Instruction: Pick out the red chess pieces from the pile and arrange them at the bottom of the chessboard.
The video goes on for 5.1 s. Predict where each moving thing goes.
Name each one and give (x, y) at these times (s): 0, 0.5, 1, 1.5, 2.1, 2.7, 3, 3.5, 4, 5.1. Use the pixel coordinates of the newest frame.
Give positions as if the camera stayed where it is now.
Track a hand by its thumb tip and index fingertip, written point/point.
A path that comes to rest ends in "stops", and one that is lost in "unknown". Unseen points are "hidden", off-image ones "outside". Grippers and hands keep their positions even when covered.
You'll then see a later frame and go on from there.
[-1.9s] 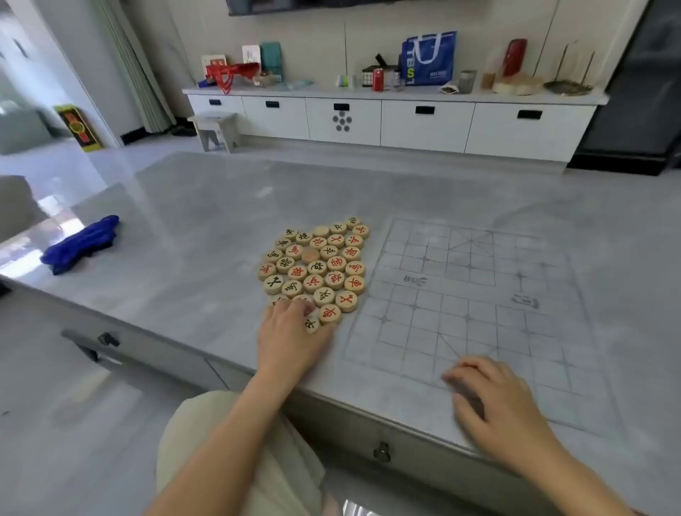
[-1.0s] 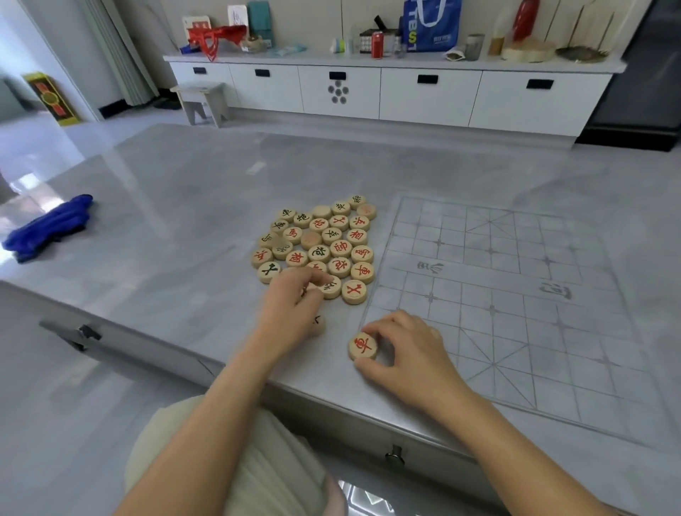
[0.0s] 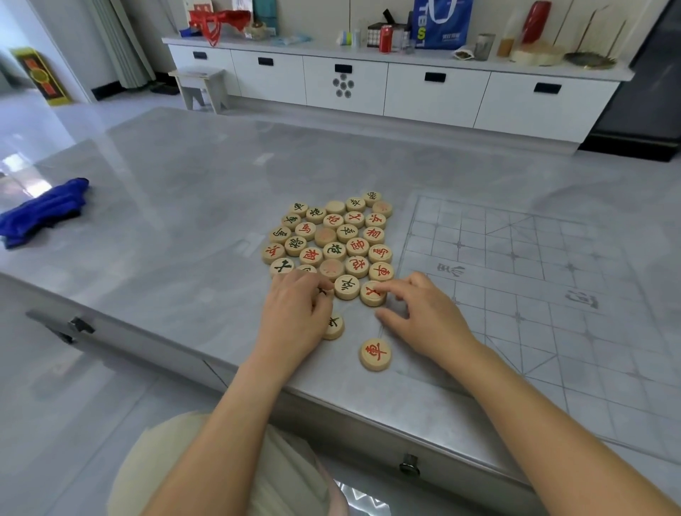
red horse chess piece: (380, 253) (380, 253) (380, 253) (389, 259) (437, 327) (412, 371) (410, 369) stops
red elephant chess piece: (373, 235) (373, 235) (373, 235) (373, 235) (373, 235) (373, 235) (373, 235) (373, 235) (373, 235) (448, 376)
left hand: (319, 291)/(331, 287) (314, 290)/(321, 283) (324, 290)/(326, 288) (318, 293)/(322, 292) (329, 295)/(329, 290) (330, 296)/(331, 291) (332, 296)/(333, 292) (334, 290)/(330, 287) (320, 286)/(306, 269) (329, 283)/(320, 270)
right hand: (375, 306)/(371, 281) (405, 281)/(401, 268) (405, 267)/(390, 256) (423, 267)/(390, 244) (468, 342)/(432, 315) (449, 368)/(407, 359) unknown

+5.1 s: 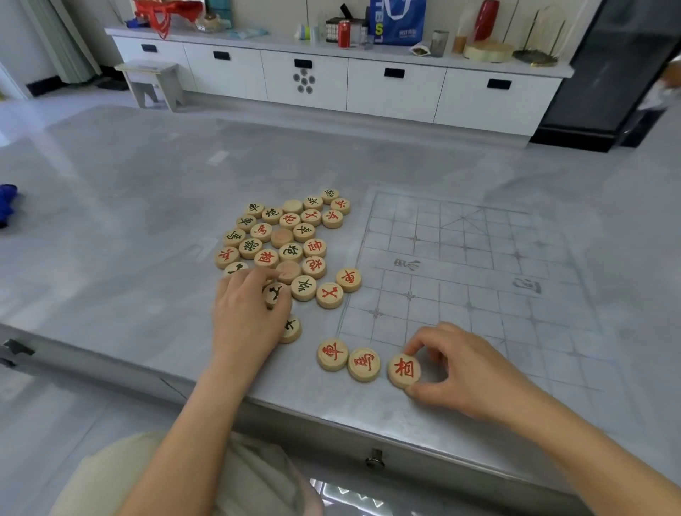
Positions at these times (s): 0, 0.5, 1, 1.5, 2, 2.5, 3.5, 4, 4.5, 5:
red advisor chess piece: (330, 295) (330, 295) (330, 295) (341, 306) (436, 341) (442, 378) (442, 383) stops
red chariot chess piece: (348, 280) (348, 280) (348, 280) (348, 280) (348, 280) (348, 280) (348, 280) (348, 280) (410, 296) (509, 347)
left hand: (284, 286)/(276, 273) (273, 292)/(267, 279) (273, 291)/(270, 279) (273, 296)/(269, 282) (274, 298)/(268, 283) (273, 299)/(268, 284) (232, 289)/(247, 278) (253, 293)/(262, 286) (267, 296)/(270, 287) (297, 274)/(299, 264)
right hand: (401, 388)/(402, 359) (399, 392)/(401, 363) (381, 341)/(390, 311) (330, 308)/(333, 285) (429, 350)/(428, 324) (447, 397)/(424, 359) (444, 410)/(423, 362) (360, 294)/(371, 265) (401, 299)/(405, 281) (500, 354)/(501, 330)

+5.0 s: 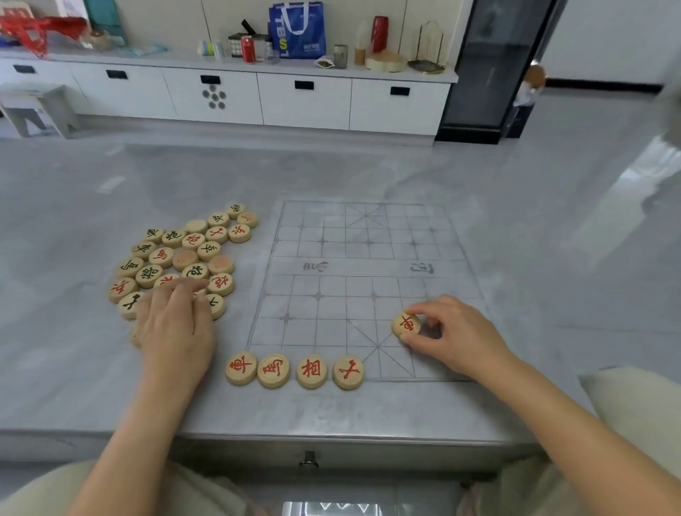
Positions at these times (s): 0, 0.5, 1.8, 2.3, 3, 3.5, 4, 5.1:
red chariot chess piece: (406, 326) (442, 345) hidden hidden (512, 372) stops
red general chess piece: (221, 264) (221, 264) (221, 264) (221, 264) (221, 264) (263, 256) (326, 277) (386, 369)
left hand: (197, 294)/(200, 283) (188, 306)/(193, 301) (183, 306)/(170, 298) (196, 266)/(214, 264) (131, 269)/(189, 260) (135, 266)/(191, 259) (138, 269)/(195, 264) (134, 283)/(189, 276)
right hand: (399, 334)/(400, 312) (436, 356)/(434, 329) (482, 367)/(463, 310) (427, 355)/(412, 312) (261, 294)/(259, 267) (263, 262)/(261, 243) (321, 288)/(325, 268) (379, 379)/(378, 345)

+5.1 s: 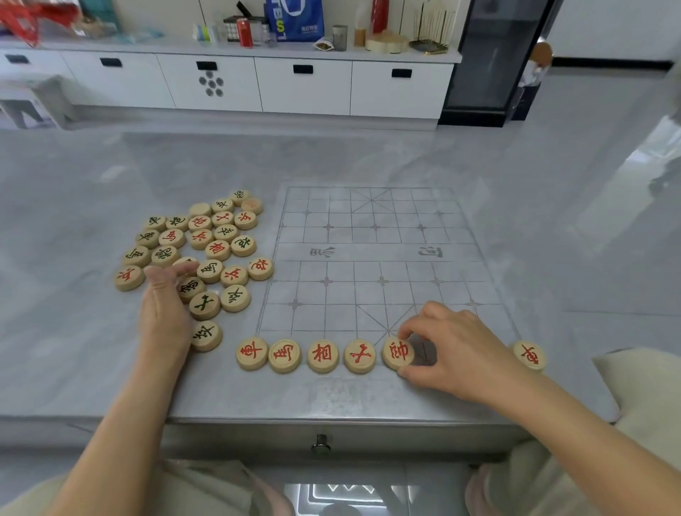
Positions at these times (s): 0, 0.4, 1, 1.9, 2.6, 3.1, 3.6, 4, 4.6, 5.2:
red cannon chess piece: (261, 268) (261, 268) (261, 268) (261, 268) (305, 266) (292, 302) stops
red soldier chess piece: (234, 276) (234, 276) (234, 276) (234, 276) (234, 276) (234, 276) (234, 276) (224, 274) (265, 277) (272, 278)
left hand: (142, 270)/(197, 262) (142, 269)/(197, 262) (145, 267)/(200, 260) (149, 265)/(205, 260) (154, 265)/(209, 262) (151, 266)/(208, 261) (149, 264)/(207, 261) (148, 264)/(206, 261) (146, 262)/(206, 260) (165, 283)/(160, 268)
right hand: (392, 362)/(389, 329) (391, 368)/(388, 335) (390, 372)/(389, 341) (263, 284)/(271, 253) (302, 272)/(307, 253) (287, 312)/(284, 284) (246, 268)/(244, 255) (224, 273)/(232, 263) (261, 273)/(274, 266) (237, 257)/(237, 241)

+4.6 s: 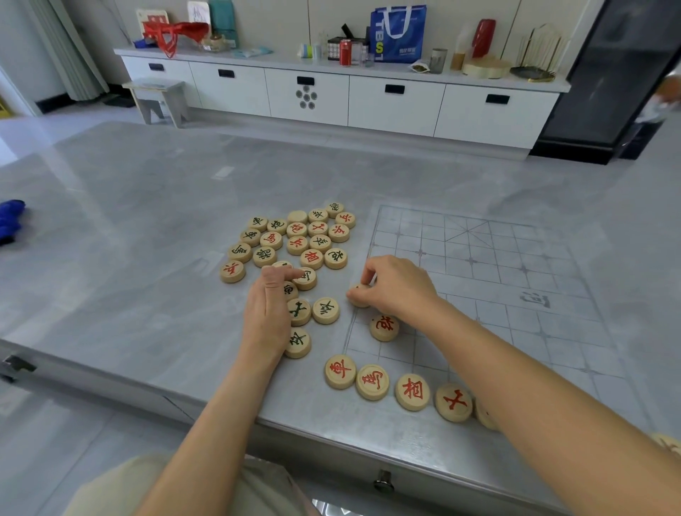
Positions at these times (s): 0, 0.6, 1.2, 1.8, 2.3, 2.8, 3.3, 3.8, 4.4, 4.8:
red elephant chess piece: (312, 259) (312, 259) (313, 260) (316, 262) (355, 263) (536, 347) (607, 433) (595, 437) (584, 432) (584, 432)
left hand: (262, 264)/(305, 269) (266, 283)/(261, 268) (272, 279)/(268, 272) (270, 278)/(270, 276) (278, 279)/(273, 276) (351, 274)/(339, 262) (512, 435)/(487, 372) (496, 430)/(452, 375) (488, 407)/(454, 352) (296, 272)/(278, 256)
right hand: (353, 290)/(365, 284) (330, 269)/(331, 253) (308, 264)/(310, 246) (316, 267)/(313, 243) (345, 270)/(355, 249) (516, 353)/(533, 344) (597, 458)/(595, 417) (596, 458)/(573, 410) (618, 464)/(579, 396) (558, 369)/(533, 327)

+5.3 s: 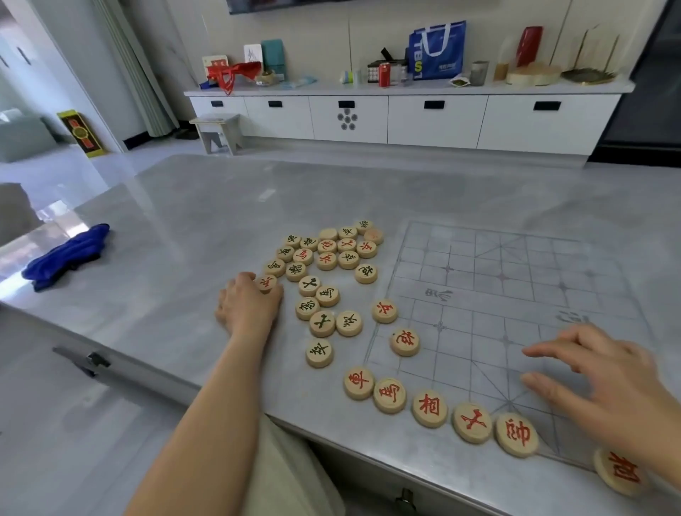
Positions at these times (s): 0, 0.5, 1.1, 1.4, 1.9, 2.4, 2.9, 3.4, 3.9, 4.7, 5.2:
red soldier chess piece: (266, 283) (351, 289) (438, 321) stops
red soldier chess piece: (327, 261) (327, 261) (327, 261) (329, 258) (333, 254) (499, 325) (507, 336) stops
red cannon chess piece: (327, 246) (327, 246) (327, 246) (327, 246) (327, 246) (327, 246) (327, 246) (327, 246) (328, 250) (615, 338) (636, 394)
left hand: (275, 283)/(250, 277) (361, 291)/(351, 271) (448, 330)/(433, 290) (363, 261)/(346, 253) (340, 255)/(325, 247) (509, 328)/(496, 305) (516, 342)/(496, 302) (326, 253)/(316, 244) (332, 253)/(319, 248) (623, 353)/(610, 325) (644, 409)/(634, 369)
right hand: (532, 374)/(519, 359) (580, 392)/(557, 361) (613, 372)/(578, 344) (602, 341)/(581, 330) (615, 337)/(586, 326) (614, 338)/(605, 332) (602, 339)/(591, 328) (618, 342)/(590, 328) (612, 342)/(586, 324) (655, 328)/(632, 332) (656, 328)/(634, 334)

